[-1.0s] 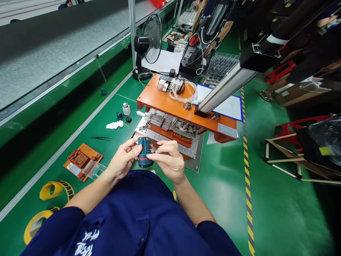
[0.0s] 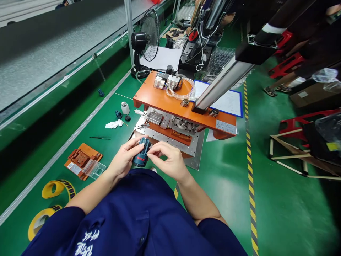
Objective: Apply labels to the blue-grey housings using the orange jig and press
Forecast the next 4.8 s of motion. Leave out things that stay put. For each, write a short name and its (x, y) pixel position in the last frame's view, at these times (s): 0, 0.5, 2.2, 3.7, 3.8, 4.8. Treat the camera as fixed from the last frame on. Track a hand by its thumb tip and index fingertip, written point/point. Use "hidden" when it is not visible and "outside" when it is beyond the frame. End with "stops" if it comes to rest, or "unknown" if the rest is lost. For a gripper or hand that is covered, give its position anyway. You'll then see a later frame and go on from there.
blue-grey housing: (142, 153) (141, 154) (171, 131) hidden hidden hidden
blue-grey housing: hidden (183, 131) (185, 131) hidden hidden (15, 198)
left hand: (145, 144)/(147, 136) (146, 145)/(147, 139) (173, 135)/(172, 129) (130, 150)/(130, 146) (127, 158)/(126, 150) (1, 189)/outside
right hand: (150, 154)/(148, 155) (148, 156)/(148, 158) (187, 133)/(189, 128) unknown

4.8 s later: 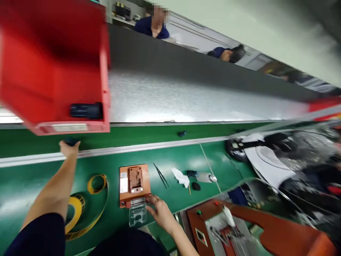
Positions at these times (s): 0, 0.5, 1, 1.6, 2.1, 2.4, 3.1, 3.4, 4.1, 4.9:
blue-grey housing: (71, 142) (62, 147) stops
blue-grey housing: (182, 134) (182, 134) (168, 139) (143, 191) (136, 180) stops
black tweezers: (161, 175) (161, 175) (161, 175) (161, 175) (161, 175) (162, 176) (164, 174) (160, 178) (122, 175) (154, 169)
curled yellow label strip: (98, 185) (98, 185) (98, 185) (98, 185) (98, 185) (98, 185) (97, 187) (103, 196) (108, 202) (102, 187)
clear hinged jig cover: (137, 213) (137, 213) (137, 213) (137, 213) (138, 215) (139, 206) (138, 190) stops
right hand: (149, 206)/(145, 201) (181, 141)/(182, 139) (172, 138)/(171, 135) (146, 204)/(142, 178) (136, 191)/(133, 174) (153, 177)/(153, 170) (166, 184)/(167, 184) (156, 192)/(154, 187) (113, 187)/(115, 182) (146, 178)/(147, 175)

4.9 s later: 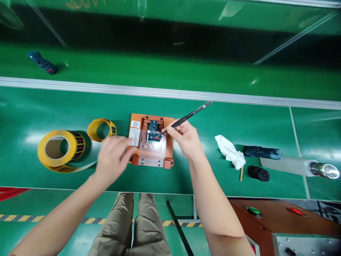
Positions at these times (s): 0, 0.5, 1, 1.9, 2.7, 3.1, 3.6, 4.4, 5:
black tweezers: (185, 117) (184, 118) (183, 118) (204, 124) (197, 133) stops
clear hinged jig cover: (153, 148) (153, 148) (153, 148) (155, 146) (148, 176) stops
left hand: (133, 150)/(133, 138) (150, 168)/(156, 155) (151, 166)/(155, 152) (157, 153)/(153, 130) (144, 171)/(146, 156) (142, 170)/(147, 157) (141, 169)/(145, 158) unknown
right hand: (167, 128)/(169, 126) (165, 128)/(168, 126) (165, 128)/(168, 126) (193, 134)/(194, 130) (163, 149)/(153, 142) (159, 144)/(149, 140) (146, 145)/(156, 133) unknown

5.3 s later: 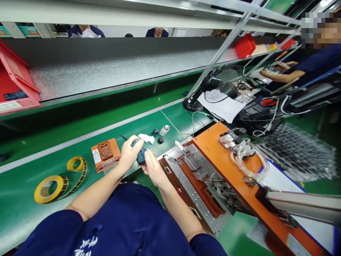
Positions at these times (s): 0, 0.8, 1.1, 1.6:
blue-grey housing: (139, 151) (135, 153) (145, 161) (183, 182)
left hand: (144, 139)/(140, 146) (130, 149)/(137, 143) (144, 169)/(148, 151) (181, 175)/(180, 165)
right hand: (145, 151)/(140, 157) (132, 164)/(141, 151) (144, 172)/(150, 159) (172, 193)/(184, 181)

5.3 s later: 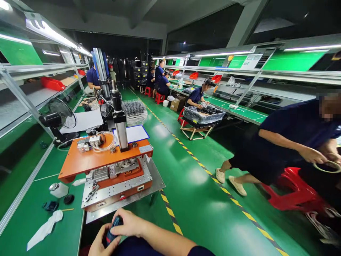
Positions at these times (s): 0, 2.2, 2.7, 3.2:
blue-grey housing: (113, 230) (119, 216) (117, 220) (117, 224)
right hand: (112, 235)/(113, 223) (116, 226)/(115, 215) (116, 227)/(116, 217) (116, 229)/(116, 219)

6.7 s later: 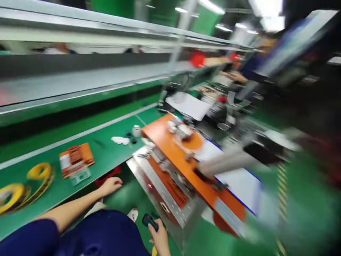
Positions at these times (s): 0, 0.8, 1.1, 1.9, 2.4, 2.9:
blue-grey housing: (150, 223) outside outside (3, 141) stops
blue-grey housing: (128, 135) (128, 135) (128, 135) (129, 133) (125, 132) (108, 154)
left hand: (130, 187)/(129, 182) (15, 154)/(12, 154) (21, 147)/(9, 151) unknown
right hand: (149, 220)/(152, 222) (76, 176)/(77, 175) (77, 182)/(76, 180) (119, 130)/(123, 129) (119, 129)/(122, 127) (104, 151)/(107, 146)

